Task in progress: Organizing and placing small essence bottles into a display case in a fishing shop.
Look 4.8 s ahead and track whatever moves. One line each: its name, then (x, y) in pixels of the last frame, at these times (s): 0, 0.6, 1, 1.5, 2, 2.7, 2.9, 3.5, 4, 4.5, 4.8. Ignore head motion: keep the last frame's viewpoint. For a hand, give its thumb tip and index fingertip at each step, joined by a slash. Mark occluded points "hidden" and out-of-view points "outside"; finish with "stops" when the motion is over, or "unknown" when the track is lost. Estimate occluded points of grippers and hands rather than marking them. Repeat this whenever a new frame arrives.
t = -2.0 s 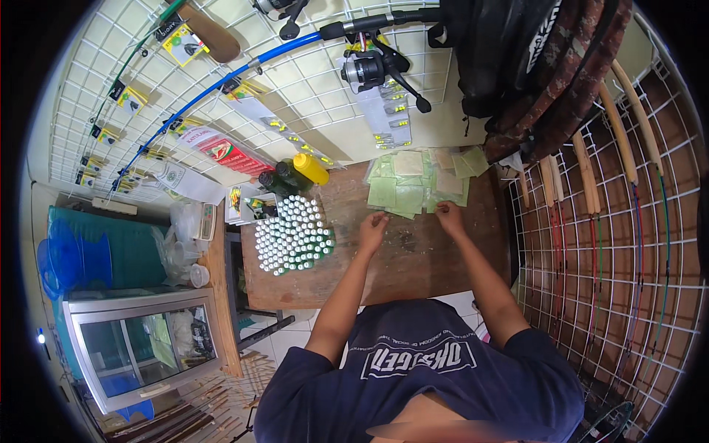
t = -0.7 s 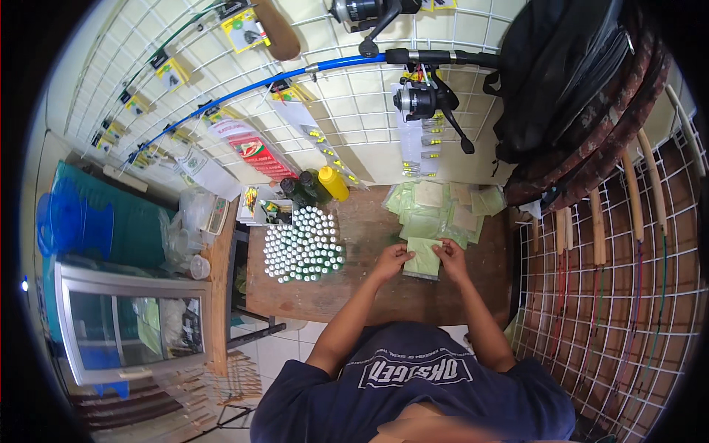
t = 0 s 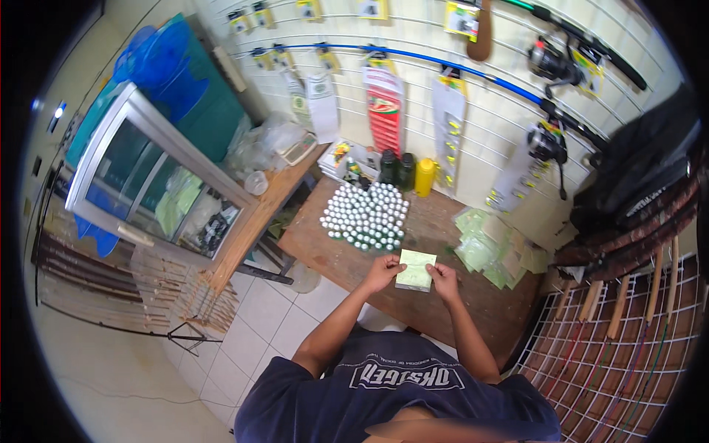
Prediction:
light green plastic packet: (415, 270) (297, 266) (259, 280) (230, 295) (223, 305) (223, 291) (223, 281) (223, 270) (196, 229) (178, 180) (178, 183)
aluminium-framed glass display case door: (161, 186) (161, 186) (161, 186) (161, 186) (163, 191) (186, 156) (217, 128) (213, 115) stops
left hand: (405, 268)/(406, 265) (296, 268)/(295, 260) (263, 283)/(258, 274) (237, 300)/(231, 294) (227, 310)/(224, 306) (226, 296)/(224, 292) (227, 285)/(225, 281) (227, 273)/(225, 268) (198, 231)/(195, 226) (178, 189)/(176, 185) (181, 190)/(177, 188)
right hand: (428, 267)/(424, 270) (313, 255)/(311, 257) (272, 269)/(273, 270) (168, 248)/(167, 235) (146, 239)/(149, 233) (232, 230)/(229, 221) (273, 182)/(268, 170) (275, 201)/(271, 198) (214, 217)/(213, 211) (191, 175)/(190, 171) (190, 180)/(192, 174)

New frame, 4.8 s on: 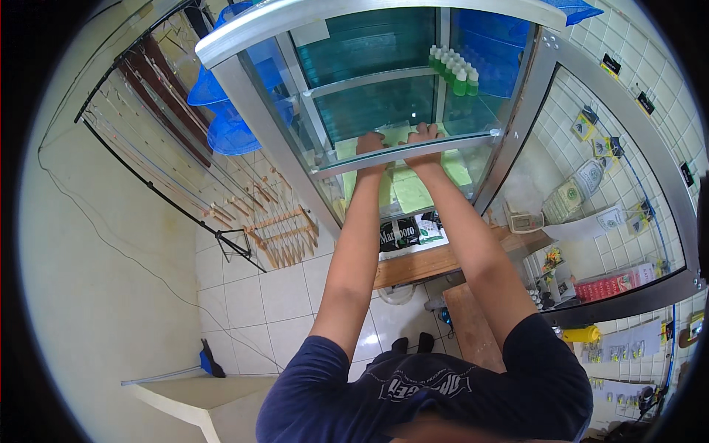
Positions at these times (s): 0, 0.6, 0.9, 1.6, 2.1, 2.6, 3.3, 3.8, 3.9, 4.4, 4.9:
light green plastic packet: (397, 137) (405, 153) stops
aluminium-framed glass display case door: (590, 186) (590, 186) (590, 186) (573, 205) (422, 175) (418, 152) (407, 164) stops
left hand: (389, 144)/(384, 136) (399, 263)/(395, 251) (375, 298)/(370, 286) (358, 257)/(346, 244) (353, 253)/(347, 241) (358, 256)/(348, 241) (406, 297)/(408, 294) (496, 336)/(496, 333) (512, 351)/(511, 347) (547, 392)/(546, 388) (551, 385)/(550, 382)
right hand: (409, 144)/(414, 138) (438, 231)/(442, 225) (481, 306)/(486, 302) (583, 310)/(581, 288) (357, 249)/(382, 253) (324, 201)/(346, 203) (447, 278)/(453, 265) (537, 366)/(542, 363) (540, 380)/(544, 377) (562, 397)/(560, 398) (560, 391)/(563, 396)

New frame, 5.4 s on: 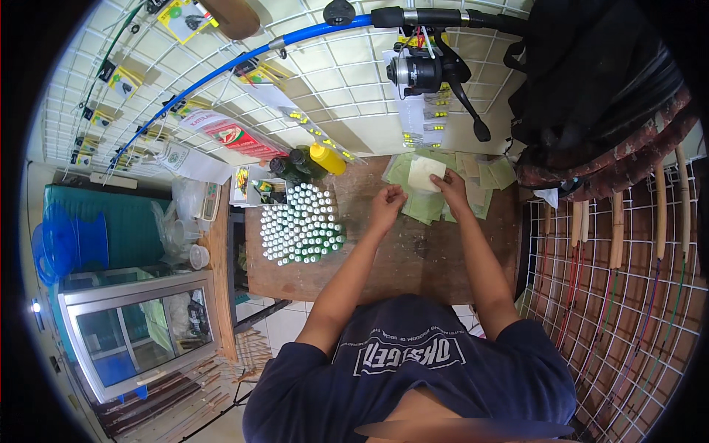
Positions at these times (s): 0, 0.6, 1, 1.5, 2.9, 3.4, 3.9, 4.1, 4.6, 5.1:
cream plastic packet: (425, 174) (407, 222) (348, 245) (264, 298) (235, 367) (235, 375) (226, 361) (223, 357) (185, 333) (145, 290)
aluminium-framed glass display case door: (144, 333) (144, 333) (144, 333) (144, 333) (138, 320) (126, 303) (134, 233) (128, 249) (117, 262) (117, 262)
left hand: (407, 194)/(403, 189) (398, 221)/(396, 214) (346, 241)/(338, 232) (274, 289)/(272, 284) (247, 360)/(244, 358) (246, 368)/(242, 368) (236, 353)/(232, 352) (234, 349)/(230, 348) (193, 322)/(190, 320) (152, 282)/(149, 279)
right hand: (433, 178)/(436, 171) (417, 215)/(415, 210) (364, 230)/(363, 225) (279, 279)/(277, 273) (160, 365)/(157, 358) (190, 342)/(188, 334) (181, 228)/(182, 229) (177, 245)/(175, 241) (194, 310)/(188, 298) (153, 276)/(149, 270)

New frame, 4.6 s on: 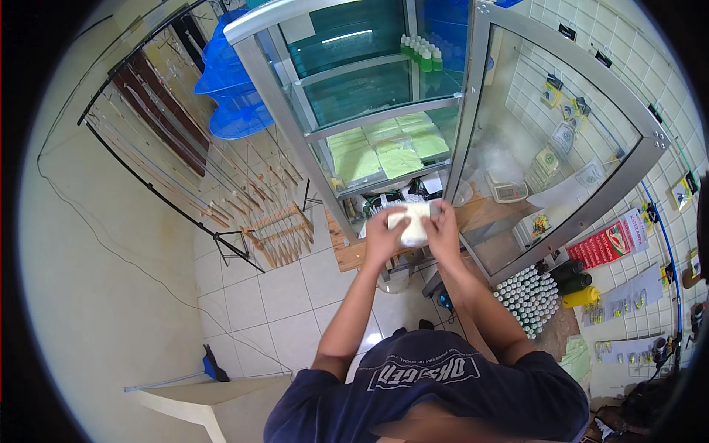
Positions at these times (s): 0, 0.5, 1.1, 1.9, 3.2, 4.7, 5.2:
cream plastic packet: (411, 223) (406, 127) (416, 129) stops
aluminium-framed glass display case door: (551, 144) (551, 144) (551, 144) (551, 144) (398, 123) (388, 129) (388, 129)
left hand: (406, 219)/(400, 210) (405, 131)/(402, 123) (404, 169)/(400, 165) (366, 252)/(363, 247) (335, 225)/(331, 218) (442, 298)/(440, 295) (491, 336)/(489, 333)
right hand: (423, 217)/(434, 204) (414, 132)/(418, 123) (401, 139)/(409, 129) (458, 221)/(463, 213) (356, 213)/(362, 211) (518, 301)/(519, 295) (519, 340)/(522, 337)

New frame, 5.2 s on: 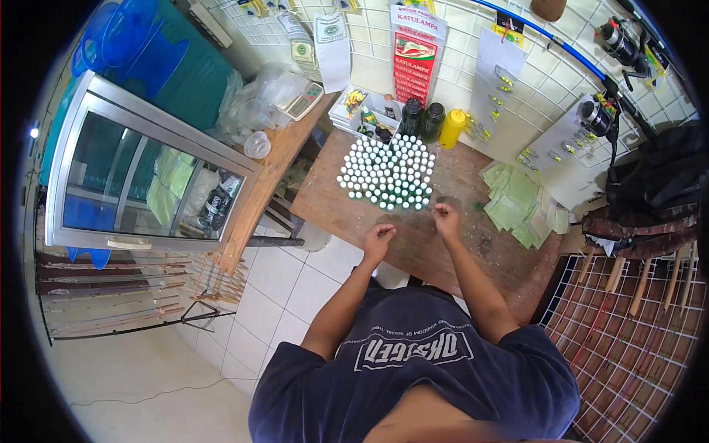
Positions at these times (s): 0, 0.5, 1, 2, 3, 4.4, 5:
small green essence bottle with white cap: (425, 203) (425, 203) (418, 207) (414, 234) (245, 277) (128, 260) (144, 259)
aluminium-framed glass display case door: (150, 177) (150, 177) (150, 177) (150, 177) (150, 177) (137, 187) (200, 102)
left hand: (392, 230)/(390, 228) (412, 224)/(407, 215) (413, 226)/(407, 210) (391, 249)/(391, 238) (277, 267)/(270, 261) (148, 249)/(147, 244) (165, 255)/(164, 250)
right hand: (433, 211)/(434, 206) (421, 215)/(426, 210) (415, 217)/(422, 209) (411, 236)/(416, 228) (277, 263)/(276, 257) (150, 241)/(150, 237) (266, 149)/(267, 141)

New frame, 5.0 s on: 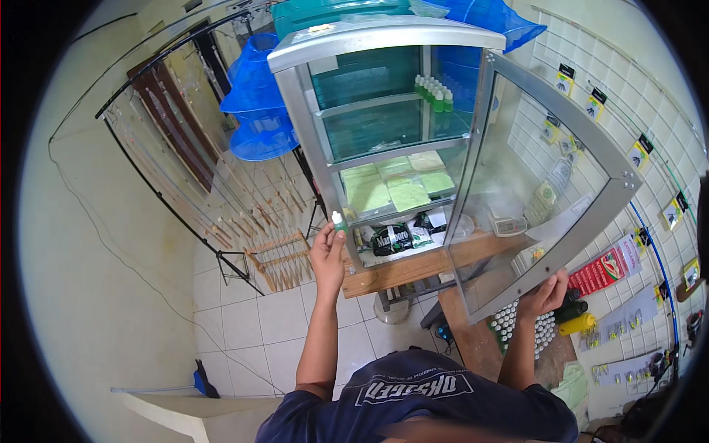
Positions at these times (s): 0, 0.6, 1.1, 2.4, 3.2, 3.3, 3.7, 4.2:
small green essence bottle with white cap: (339, 223) (341, 227) (421, 221) hidden (440, 101) stops
aluminium-framed glass display case door: (532, 188) (544, 185) (550, 175) (550, 175) (550, 175) (550, 175) (550, 175) (537, 187)
left hand: (340, 233)/(336, 225) (344, 236)/(338, 228) (418, 234)/(411, 223) (441, 115)/(440, 114) (435, 181)/(429, 158) (417, 241)/(414, 223) (345, 262)/(337, 254) (345, 259)/(339, 251)
right hand: (552, 278)/(546, 268) (579, 258)/(579, 251) (430, 232)/(434, 220) (432, 104)/(433, 111) (446, 195)/(454, 173) (459, 235)/(466, 216) (582, 273)/(576, 271) (536, 275)/(529, 273)

